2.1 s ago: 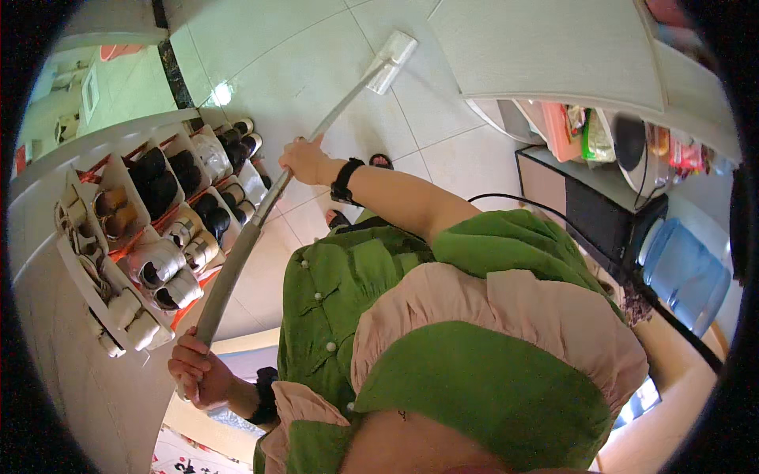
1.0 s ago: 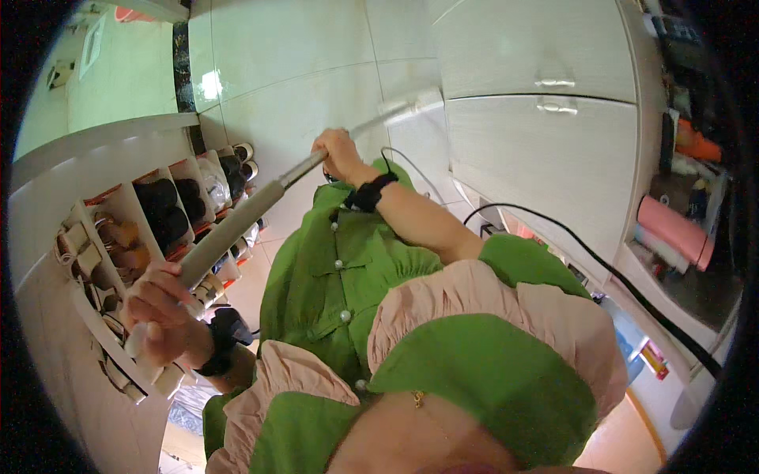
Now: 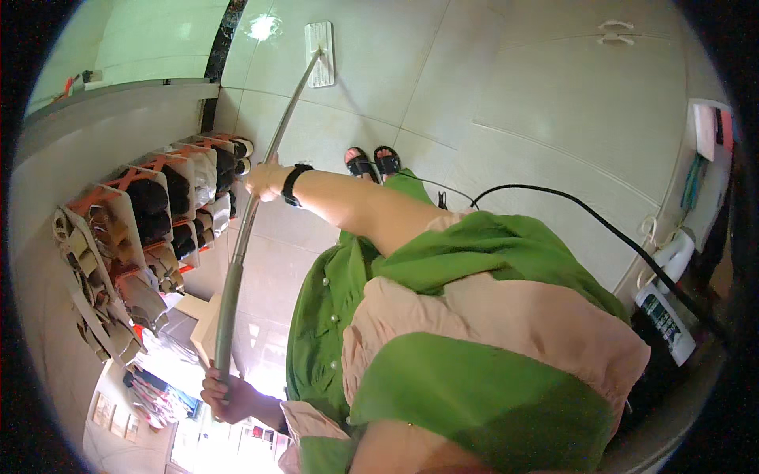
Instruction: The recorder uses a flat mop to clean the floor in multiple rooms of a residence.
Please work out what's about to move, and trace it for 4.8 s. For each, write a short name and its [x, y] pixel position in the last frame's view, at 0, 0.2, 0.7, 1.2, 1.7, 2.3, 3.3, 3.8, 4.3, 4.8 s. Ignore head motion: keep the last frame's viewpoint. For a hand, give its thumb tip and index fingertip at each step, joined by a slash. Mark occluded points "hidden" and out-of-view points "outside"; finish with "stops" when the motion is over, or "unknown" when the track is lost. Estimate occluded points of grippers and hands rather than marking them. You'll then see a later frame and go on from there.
flat mop with gray handle: [251, 209] [248, 191] [349, 62] [290, 49] outside outside outside outside outside outside
left hand: [211, 400]/[219, 399] [151, 381]/[160, 377] [181, 117]/[191, 125] [113, 229]/[131, 231] [61, 110]/[65, 127] unknown
right hand: [262, 198]/[260, 195] [267, 181]/[264, 174] [364, 71]/[358, 67] [292, 74]/[289, 75] [273, 21]/[271, 17] outside outside outside outside [423, 18]/[426, 23]

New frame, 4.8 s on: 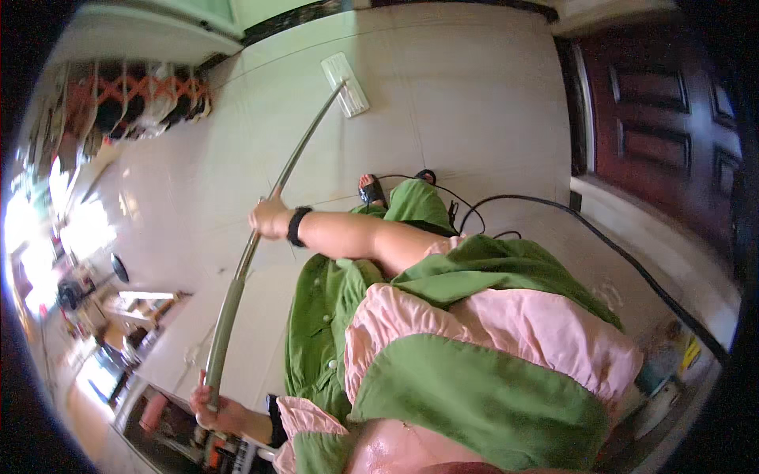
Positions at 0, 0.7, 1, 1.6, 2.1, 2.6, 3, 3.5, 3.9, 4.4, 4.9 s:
flat mop with gray handle: [254, 239] [451, 107] [544, 94] [465, 29] [346, 136] [340, 152] [369, 165] [340, 131] [312, 98] [368, 252] [325, 250]
left hand: [196, 401]/[203, 391] [342, 76]/[353, 88] [534, 45]/[536, 50] [389, 30]/[402, 34] [307, 346]/[328, 337] [405, 367]/[415, 348] [311, 442]/[339, 423] [505, 397]/[464, 372] [378, 203]/[385, 218] [570, 461]/[561, 442] [481, 398]/[474, 377]
right hand: [263, 226]/[263, 229] [452, 118]/[453, 115] [534, 115]/[533, 112] [458, 48]/[454, 48] [347, 138]/[346, 145] [347, 160]/[345, 166] [387, 162]/[384, 168] [344, 139]/[338, 147] [317, 100]/[313, 109] [378, 244]/[378, 253] [354, 244]/[353, 247]

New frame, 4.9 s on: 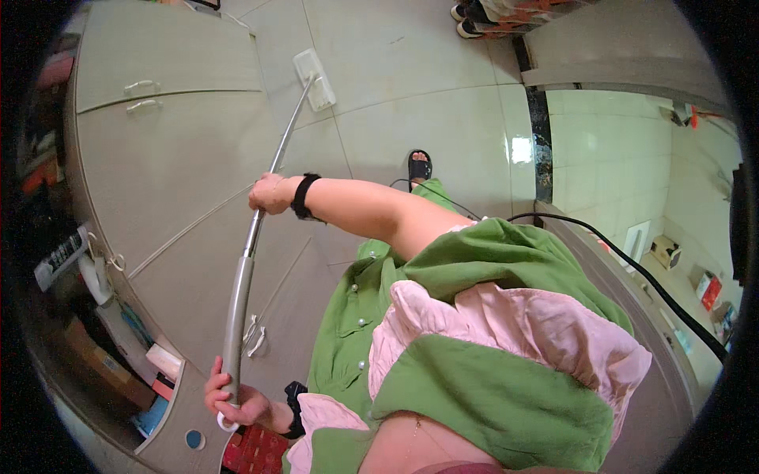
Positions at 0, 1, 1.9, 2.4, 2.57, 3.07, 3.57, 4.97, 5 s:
flat mop with gray handle: [257, 219] [401, 171] [231, 255] [353, 207] [383, 195] [264, 282] [235, 260] [424, 106] [424, 114]
left hand: [218, 401]/[223, 392] [227, 255]/[240, 266] [183, 405]/[181, 393] [193, 333]/[201, 317] [230, 280]/[242, 274] [182, 418]/[182, 407] [214, 411]/[214, 401] [372, 367]/[338, 312] [367, 372]/[334, 320]
right hand: [269, 212]/[267, 211] [407, 153]/[405, 153] [244, 243]/[242, 241] [371, 189]/[368, 185] [402, 177]/[400, 174] [282, 268]/[281, 267] [249, 252]/[246, 251] [389, 93]/[385, 90] [391, 97]/[386, 94]

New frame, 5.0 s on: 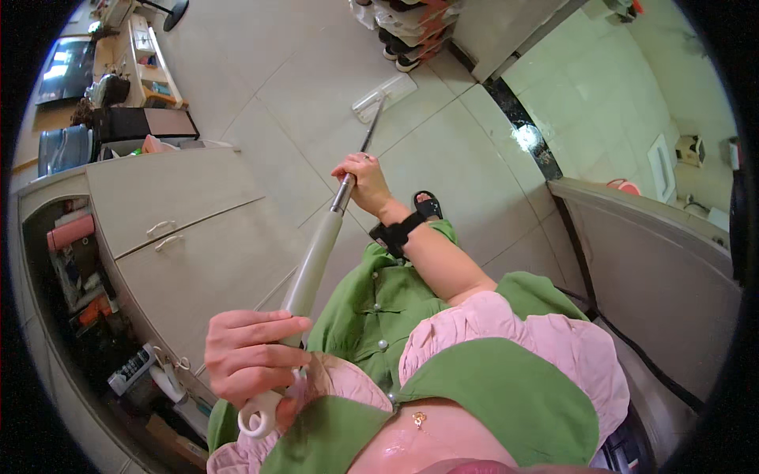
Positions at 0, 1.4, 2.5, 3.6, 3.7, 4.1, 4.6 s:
flat mop with gray handle: [344, 194] [444, 183] [610, 53] [679, 72] [678, 77] [687, 89] hidden
left hand: [301, 395]/[284, 367] [269, 257]/[290, 247] outside unknown
right hand: [341, 176]/[336, 175] [440, 176]/[435, 174] [584, 69]/[582, 64] [649, 70]/[648, 68] [650, 78]/[648, 77] [666, 97]/[664, 93] [669, 38]/[668, 37]

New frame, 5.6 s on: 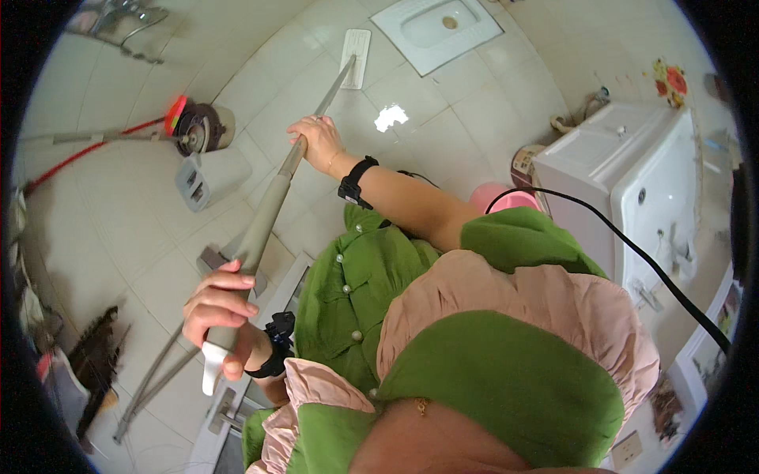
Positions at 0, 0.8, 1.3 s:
flat mop with gray handle: [294, 156] [294, 75] [277, 49]
left hand: [236, 372]/[237, 317] [64, 211]/[102, 171] unknown
right hand: [301, 137]/[294, 132] [317, 85]/[318, 82] [380, 64]/[383, 61]

